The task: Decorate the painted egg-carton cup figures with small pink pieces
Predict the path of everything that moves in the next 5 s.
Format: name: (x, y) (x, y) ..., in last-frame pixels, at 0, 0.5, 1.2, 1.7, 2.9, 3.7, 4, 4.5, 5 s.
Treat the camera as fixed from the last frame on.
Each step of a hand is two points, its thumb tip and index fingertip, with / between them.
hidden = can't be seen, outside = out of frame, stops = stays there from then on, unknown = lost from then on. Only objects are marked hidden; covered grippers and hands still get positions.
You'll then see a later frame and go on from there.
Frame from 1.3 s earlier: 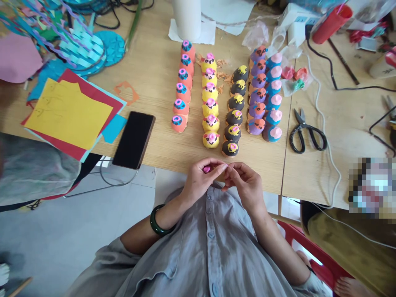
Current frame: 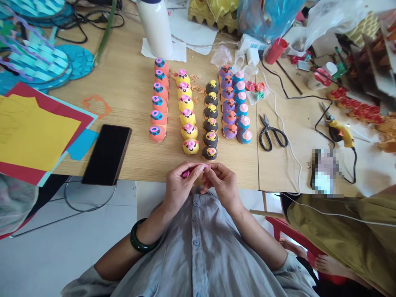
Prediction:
pink clay lump: (186, 174) (185, 173) (184, 175) (186, 182) (177, 182) (173, 170) stops
small pink clay piece: (207, 167) (205, 167) (205, 168) (206, 174) (220, 162) (214, 105) stops
left hand: (203, 165)/(204, 166) (203, 164)/(205, 166) (203, 167)/(206, 168) (206, 174)/(207, 175) (192, 173)/(197, 172) (184, 160)/(190, 158) stops
right hand: (204, 167)/(204, 171) (203, 166)/(204, 170) (204, 168)/(204, 171) (206, 174)/(208, 173) (218, 163)/(220, 167) (212, 107)/(222, 110) (211, 106)/(221, 108) (211, 109)/(221, 108) (218, 102)/(220, 106)

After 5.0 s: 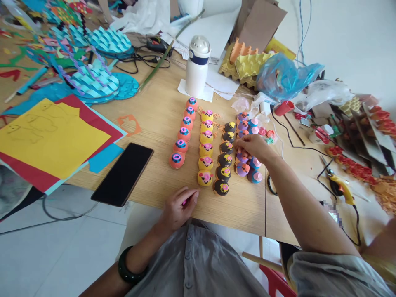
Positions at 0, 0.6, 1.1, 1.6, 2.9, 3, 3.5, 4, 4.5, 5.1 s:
pink clay lump: (184, 203) (198, 203) (211, 204) (214, 209) (214, 209) (215, 210) hidden hidden hidden (201, 210)
left hand: (197, 194)/(202, 193) (192, 186)/(201, 184) (209, 189)/(220, 181) (216, 204)/(217, 198) (219, 209)/(216, 204) (219, 209)/(216, 206) (204, 198)/(206, 194) (208, 200)/(213, 197) (220, 208)/(221, 203) (218, 208)/(219, 204)
right hand: (235, 143)/(237, 148) (237, 163)/(230, 157) (214, 207)/(211, 201) (217, 212)/(216, 207) (215, 215)/(215, 209) (214, 216)/(214, 210) (222, 208)/(218, 207) (224, 202)/(219, 206) (220, 202)/(216, 216) (221, 206)/(214, 213)

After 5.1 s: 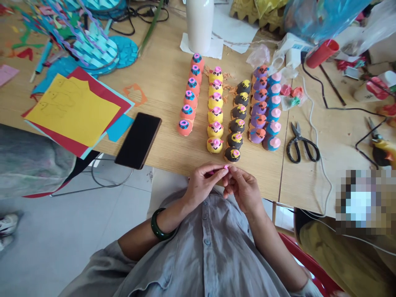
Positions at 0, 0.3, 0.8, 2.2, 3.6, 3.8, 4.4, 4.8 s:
pink clay lump: (212, 173) (214, 175) (213, 167) (220, 182) stops
small pink clay piece: (226, 167) (228, 169) (228, 165) (235, 181) (231, 188) stops
left hand: (228, 171)/(230, 169) (229, 172)/(231, 170) (231, 167)/(229, 168) (234, 180)/(236, 182) (232, 190)/(232, 191) stops
right hand: (231, 167)/(225, 176) (231, 169)/(225, 179) (266, 160)/(255, 163) (277, 169)/(267, 169) stops

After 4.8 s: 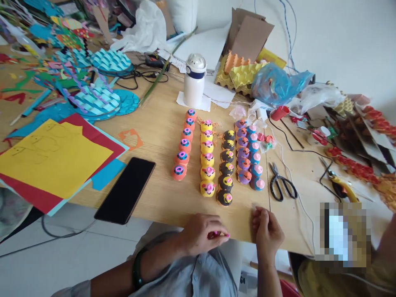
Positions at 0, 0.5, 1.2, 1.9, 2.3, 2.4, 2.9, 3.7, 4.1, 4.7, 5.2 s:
pink clay lump: (212, 234) (216, 230) (212, 217) hidden hidden hidden hidden (218, 207) (217, 206) stops
small pink clay piece: (227, 235) (230, 227) (226, 212) (226, 200) (233, 201) (233, 203) (234, 207) (236, 205) stops
left hand: (228, 238)/(228, 239) (230, 226)/(231, 230) (229, 214)/(228, 214) (230, 204)/(226, 205) (240, 206)/(233, 214) (240, 206)/(233, 215) (237, 207)/(230, 218) (238, 207)/(233, 209) (236, 207)/(234, 206) (236, 210)/(235, 199) (232, 205)/(231, 204)
right hand: (264, 209)/(256, 209) (261, 212)/(252, 215) (244, 206)/(238, 197) (242, 207)/(237, 200) (239, 209)/(233, 201) (238, 209)/(233, 204) (238, 208)/(233, 201) (238, 205)/(237, 208) (238, 206)/(237, 205) (239, 204)/(236, 207) (238, 204)/(234, 202)

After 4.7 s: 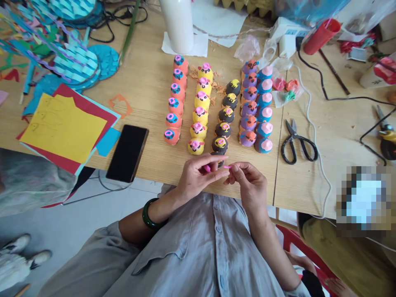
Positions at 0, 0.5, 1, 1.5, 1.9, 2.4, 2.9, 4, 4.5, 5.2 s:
left hand: (229, 172)/(230, 161) (225, 167)/(226, 166) (226, 167)/(227, 166) (226, 167)/(228, 166) (226, 169)/(228, 161) (227, 168)/(228, 168) (224, 166)/(225, 174) (218, 168)/(232, 165) (225, 167)/(227, 165) (227, 170)/(228, 170)

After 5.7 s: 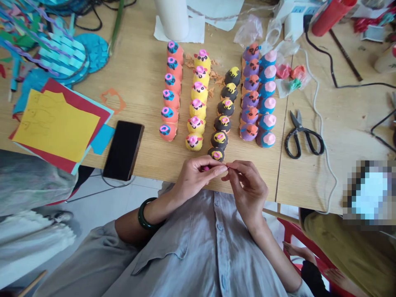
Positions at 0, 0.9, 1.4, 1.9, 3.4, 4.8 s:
right hand: (230, 172)/(226, 166) (229, 174)/(225, 169) (228, 175)/(222, 172) (233, 172)/(227, 170) (224, 166)/(225, 169) (225, 163)/(225, 165)

